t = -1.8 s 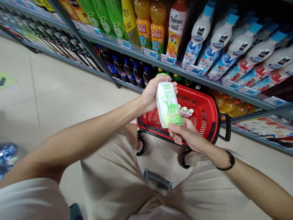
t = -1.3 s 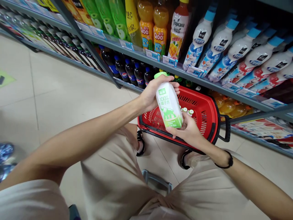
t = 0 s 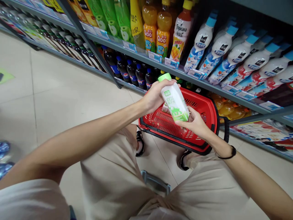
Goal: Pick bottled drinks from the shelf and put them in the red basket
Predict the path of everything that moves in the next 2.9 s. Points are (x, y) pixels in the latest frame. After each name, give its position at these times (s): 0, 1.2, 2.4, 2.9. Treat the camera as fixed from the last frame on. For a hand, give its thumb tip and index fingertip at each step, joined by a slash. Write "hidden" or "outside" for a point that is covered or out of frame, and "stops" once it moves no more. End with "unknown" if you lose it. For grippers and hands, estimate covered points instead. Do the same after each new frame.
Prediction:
white coconut water bottle with green cap: (174, 100) (185, 106) (190, 109) (182, 107)
left hand: (175, 81)/(177, 84) (189, 91)/(183, 91) (190, 94)/(191, 95) (185, 87)/(181, 95)
right hand: (174, 122)/(181, 113) (190, 103)/(178, 111) (200, 103)/(175, 116) (185, 109)/(175, 115)

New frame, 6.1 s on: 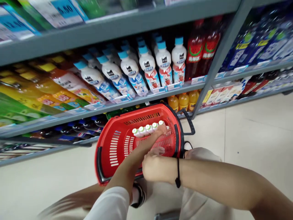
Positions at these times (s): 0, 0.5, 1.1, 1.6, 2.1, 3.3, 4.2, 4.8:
green-label juice bottle with white cap: hidden outside outside outside outside (94, 152) (91, 160) (95, 159)

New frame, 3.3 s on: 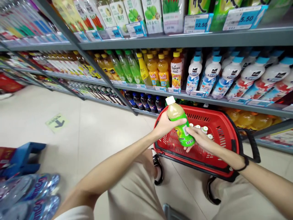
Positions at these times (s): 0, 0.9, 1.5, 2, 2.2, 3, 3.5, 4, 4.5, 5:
green-label juice bottle with white cap: (180, 123) (182, 129) stops
left hand: (188, 122)/(182, 116) (191, 124)/(183, 114) (191, 124)/(182, 118) (193, 125)/(184, 118) stops
right hand: (184, 128)/(181, 133) (182, 151)/(180, 141) (181, 152)/(180, 143) stops

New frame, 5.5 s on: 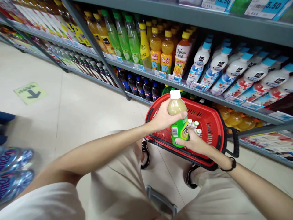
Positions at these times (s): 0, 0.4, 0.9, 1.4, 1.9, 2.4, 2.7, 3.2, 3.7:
green-label juice bottle with white cap: (179, 120) (179, 120) (178, 120) (178, 120) (178, 120) (178, 120) (176, 113) (178, 108) (178, 109)
left hand: (191, 116)/(181, 107) (191, 116)/(181, 107) (191, 116)/(181, 108) (191, 116)/(182, 108) (191, 116)/(181, 107) (191, 115)/(182, 107) (183, 98)/(179, 98) (171, 88)/(172, 92) (171, 88)/(175, 91)
right hand: (174, 140)/(173, 133) (174, 140)/(173, 132) (174, 140)/(172, 133) (174, 140)/(172, 133) (173, 140)/(172, 133) (173, 140)/(173, 133) (178, 133)/(178, 134) (184, 126)/(193, 111) (190, 121)/(192, 120)

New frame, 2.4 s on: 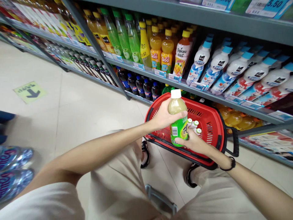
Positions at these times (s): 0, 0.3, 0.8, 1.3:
green-label juice bottle with white cap: (178, 119) (176, 113) (178, 108) (178, 108)
left hand: (191, 115)/(182, 106) (183, 97)/(179, 97) (171, 87)/(172, 92) (171, 87)/(175, 90)
right hand: (173, 139)/(173, 132) (178, 132)/(178, 133) (184, 126)/(193, 111) (190, 120)/(192, 119)

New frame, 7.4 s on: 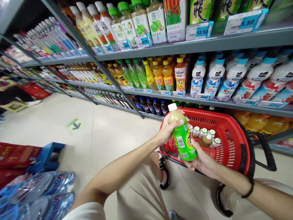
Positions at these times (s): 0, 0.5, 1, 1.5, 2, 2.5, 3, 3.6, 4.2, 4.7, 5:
green-label juice bottle with white cap: (182, 134) (181, 134) (181, 134) (181, 134) (182, 134) (181, 133) (179, 132) (178, 130) stops
left hand: (185, 122)/(183, 114) (184, 123)/(182, 115) (185, 122)/(183, 114) (185, 122)/(182, 114) (184, 122)/(182, 115) (185, 121)/(184, 114) (181, 119)/(179, 114) (177, 115)/(178, 111) (170, 108)/(175, 111) (170, 109)/(175, 113) (170, 108)/(175, 113)
right hand: (188, 139)/(180, 152) (187, 140)/(180, 154) (187, 140)/(180, 153) (187, 140)/(180, 152) (187, 139)/(179, 152) (187, 138)/(179, 154) (185, 139)/(179, 153) (179, 153)/(183, 159) (183, 149)/(189, 137) (184, 151)/(188, 139) (183, 153)/(187, 138)

